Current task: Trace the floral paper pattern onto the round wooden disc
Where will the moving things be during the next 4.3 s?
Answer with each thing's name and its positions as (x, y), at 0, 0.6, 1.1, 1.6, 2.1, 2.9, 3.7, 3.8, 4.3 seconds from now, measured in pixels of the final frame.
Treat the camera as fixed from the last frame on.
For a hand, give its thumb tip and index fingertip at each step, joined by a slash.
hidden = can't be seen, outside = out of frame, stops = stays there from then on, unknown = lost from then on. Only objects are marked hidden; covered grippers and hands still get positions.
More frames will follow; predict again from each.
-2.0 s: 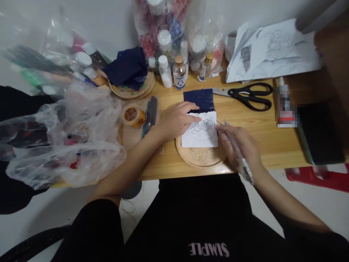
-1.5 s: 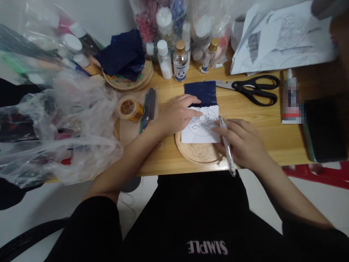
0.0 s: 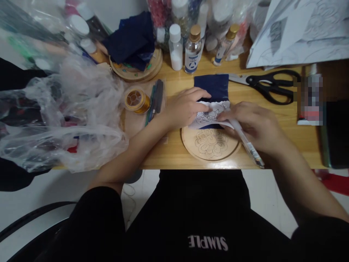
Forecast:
clear ballpoint pen: (245, 141) (226, 133) (238, 121) (254, 152) (250, 151) (242, 116) (239, 111) (239, 110) (249, 109)
left hand: (200, 109)/(210, 112) (199, 109)/(208, 114) (203, 109)/(212, 112) (200, 108)/(211, 112) (201, 109)/(211, 112) (203, 109)/(212, 112) (208, 115)/(208, 111) (208, 116)/(207, 112) (203, 109)/(211, 112)
right hand: (220, 128)/(216, 124) (217, 126)/(208, 121) (220, 117)/(222, 104) (231, 135)/(237, 129) (226, 146)/(230, 130) (219, 120)/(229, 106) (218, 120)/(232, 95) (218, 120)/(233, 94) (226, 117)/(249, 90)

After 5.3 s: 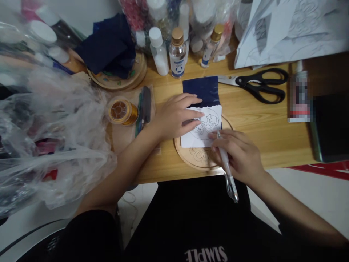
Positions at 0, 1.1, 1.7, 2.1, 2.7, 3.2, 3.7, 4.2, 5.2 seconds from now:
clear ballpoint pen: (226, 166) (249, 141) (248, 140) (249, 139) (248, 138) (249, 139) (250, 139) (251, 139) (248, 137)
right hand: (213, 148)/(209, 147) (219, 128)/(209, 128) (219, 128)/(210, 128) (220, 128)/(210, 129) (221, 127)/(211, 129) stops

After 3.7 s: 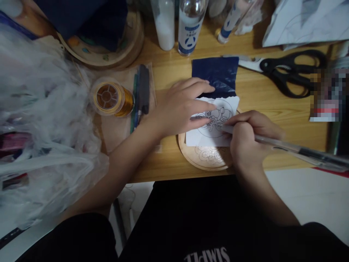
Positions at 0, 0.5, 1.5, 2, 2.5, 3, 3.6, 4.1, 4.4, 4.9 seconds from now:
clear ballpoint pen: (274, 143) (274, 144) (272, 141) (272, 142) (273, 141) (284, 145) (290, 149) (283, 144) (285, 144) (281, 143)
right hand: (236, 124)/(224, 125) (237, 125)/(224, 125) (237, 125)/(223, 124) (237, 125)/(223, 124) (240, 126)/(226, 125) (251, 124)/(242, 121) (245, 124)/(235, 123) (238, 124)/(227, 124) (243, 124)/(231, 125) (240, 123)/(229, 125)

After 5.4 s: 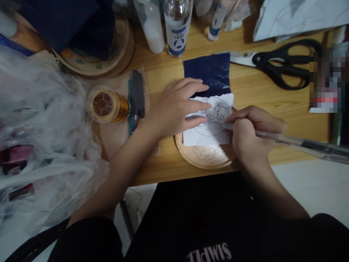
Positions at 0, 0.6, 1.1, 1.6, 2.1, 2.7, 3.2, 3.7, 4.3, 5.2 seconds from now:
clear ballpoint pen: (277, 138) (295, 140) (251, 154) (242, 149) (252, 139) (253, 140) (242, 162) (238, 174) stops
left hand: (207, 121)/(210, 110) (203, 119)/(209, 108) (204, 119)/(209, 109) (204, 118)/(209, 108) (204, 118)/(209, 108) (204, 118)/(209, 108) (204, 117)/(209, 108) (204, 117)/(209, 107) (203, 120)/(206, 110) (210, 170)/(203, 142)
right hand: (236, 120)/(224, 123) (268, 111)/(248, 116) (225, 149)/(232, 123) (229, 129)/(216, 124) (214, 133)/(211, 127) (215, 131)/(207, 126) (214, 153)/(214, 133) (211, 155)/(211, 141) (211, 152)/(210, 141) (218, 147)/(210, 140)

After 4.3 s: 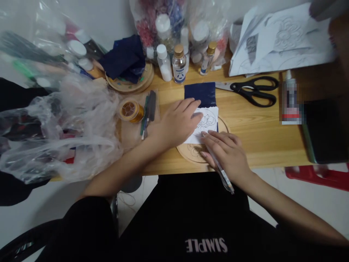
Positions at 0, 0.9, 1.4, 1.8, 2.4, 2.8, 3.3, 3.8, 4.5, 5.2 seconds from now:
clear ballpoint pen: (220, 167) (220, 164) (246, 139) (251, 140) (246, 135) (245, 135) stops
left hand: (196, 123)/(198, 117) (203, 168)/(196, 142) (204, 168)/(195, 141) (204, 164)/(196, 142) (197, 154)/(196, 142) stops
right hand: (202, 148)/(201, 139) (207, 145)/(200, 137) (219, 122)/(216, 115) (219, 117)/(211, 122) (217, 124)/(208, 127) (218, 126)/(209, 127) stops

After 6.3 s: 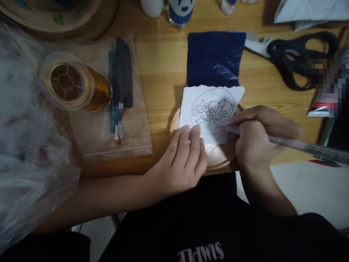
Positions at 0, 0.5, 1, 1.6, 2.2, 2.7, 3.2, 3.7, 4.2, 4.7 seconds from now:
right hand: (241, 124)/(224, 124) (242, 125)/(226, 124) (246, 125)/(228, 123) (244, 125)/(228, 124) (246, 126)/(231, 125) (247, 123)/(230, 122) stops

